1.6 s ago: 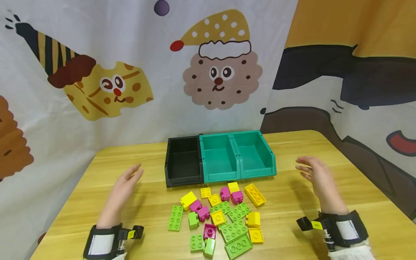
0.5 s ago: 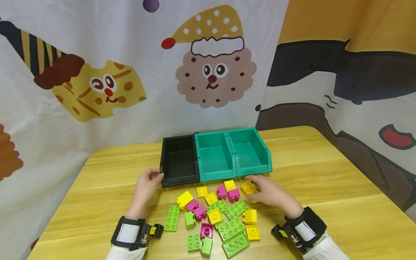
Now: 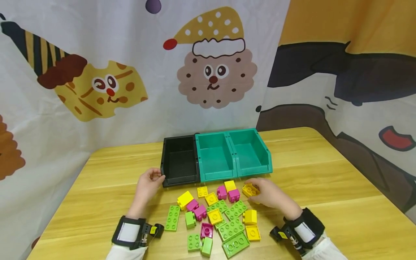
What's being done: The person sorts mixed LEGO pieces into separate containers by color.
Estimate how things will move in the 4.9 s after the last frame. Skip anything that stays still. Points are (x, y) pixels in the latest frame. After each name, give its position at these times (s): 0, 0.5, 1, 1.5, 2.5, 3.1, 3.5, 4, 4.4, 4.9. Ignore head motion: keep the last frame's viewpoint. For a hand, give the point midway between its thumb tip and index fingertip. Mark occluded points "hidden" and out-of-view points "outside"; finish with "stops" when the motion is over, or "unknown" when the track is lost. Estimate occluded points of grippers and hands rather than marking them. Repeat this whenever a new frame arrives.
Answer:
long yellow LEGO plate: (251, 191) (251, 190) (255, 183) (258, 173) (251, 150) (245, 155) (244, 156) (242, 157) (244, 158) (246, 160)
right hand: (249, 193) (251, 191) (253, 184) (257, 173) (251, 148) (246, 153) (244, 155) (245, 156) (245, 156) (248, 149)

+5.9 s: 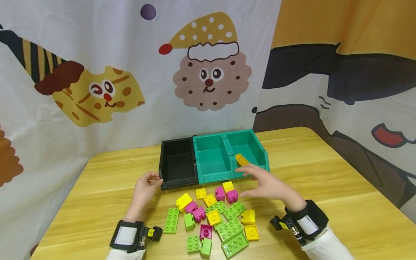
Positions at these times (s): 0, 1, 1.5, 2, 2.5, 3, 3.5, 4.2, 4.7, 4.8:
yellow LEGO brick: (248, 217) (248, 217) (248, 217) (248, 215) (249, 213) (247, 203) (244, 174) (250, 149) (248, 151) (248, 152)
right hand: (240, 183) (248, 220) (249, 223) (249, 221) (249, 216) (248, 204) (247, 175) (251, 149) (251, 152) (251, 152)

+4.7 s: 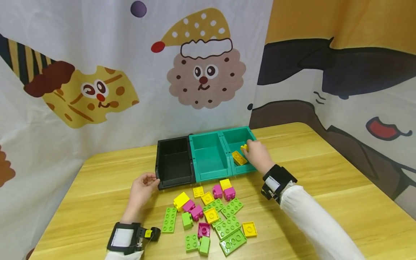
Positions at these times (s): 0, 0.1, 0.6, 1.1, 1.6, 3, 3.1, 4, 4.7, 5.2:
right hand: (248, 149) (247, 150) (246, 156) (245, 156) (243, 149) (233, 183) (230, 185) (227, 196) (228, 195) (226, 191)

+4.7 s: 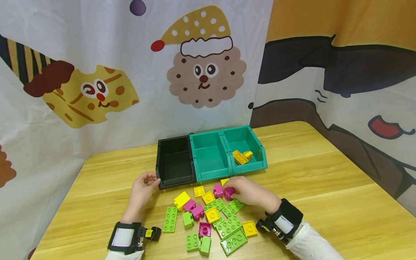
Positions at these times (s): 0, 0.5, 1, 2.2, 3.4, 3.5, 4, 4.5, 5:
magenta LEGO brick: (229, 193) (229, 188) (228, 186) (209, 153) (208, 165) stops
right hand: (228, 195) (227, 190) (226, 188) (207, 154) (206, 164) (206, 164) (205, 160) (214, 158) (224, 174)

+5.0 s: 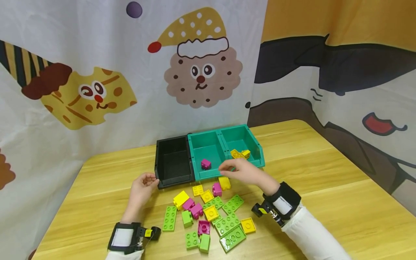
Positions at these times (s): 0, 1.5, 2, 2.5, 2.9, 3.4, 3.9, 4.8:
lime green LEGO plate: (233, 204) (233, 204) (232, 204) (232, 204) (232, 199) (222, 183) (200, 161) (169, 165)
right hand: (222, 172) (234, 206) (235, 207) (235, 207) (235, 202) (223, 186) (201, 162) (172, 168)

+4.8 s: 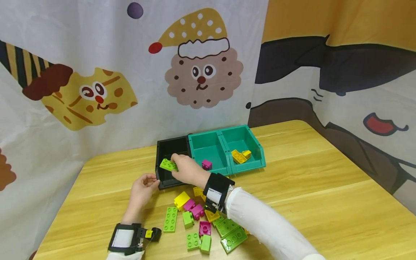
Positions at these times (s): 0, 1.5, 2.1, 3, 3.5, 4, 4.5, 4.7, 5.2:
lime green LEGO plate: (170, 165) (168, 178) (172, 174) stops
square yellow LEGO plate: (249, 226) (249, 226) (249, 226) (249, 226) (249, 226) (249, 226) (246, 226) (246, 223) (243, 210)
right hand: (173, 169) (169, 181) (180, 177) (218, 180) (230, 190) (247, 229) (245, 232) (247, 230) (243, 217)

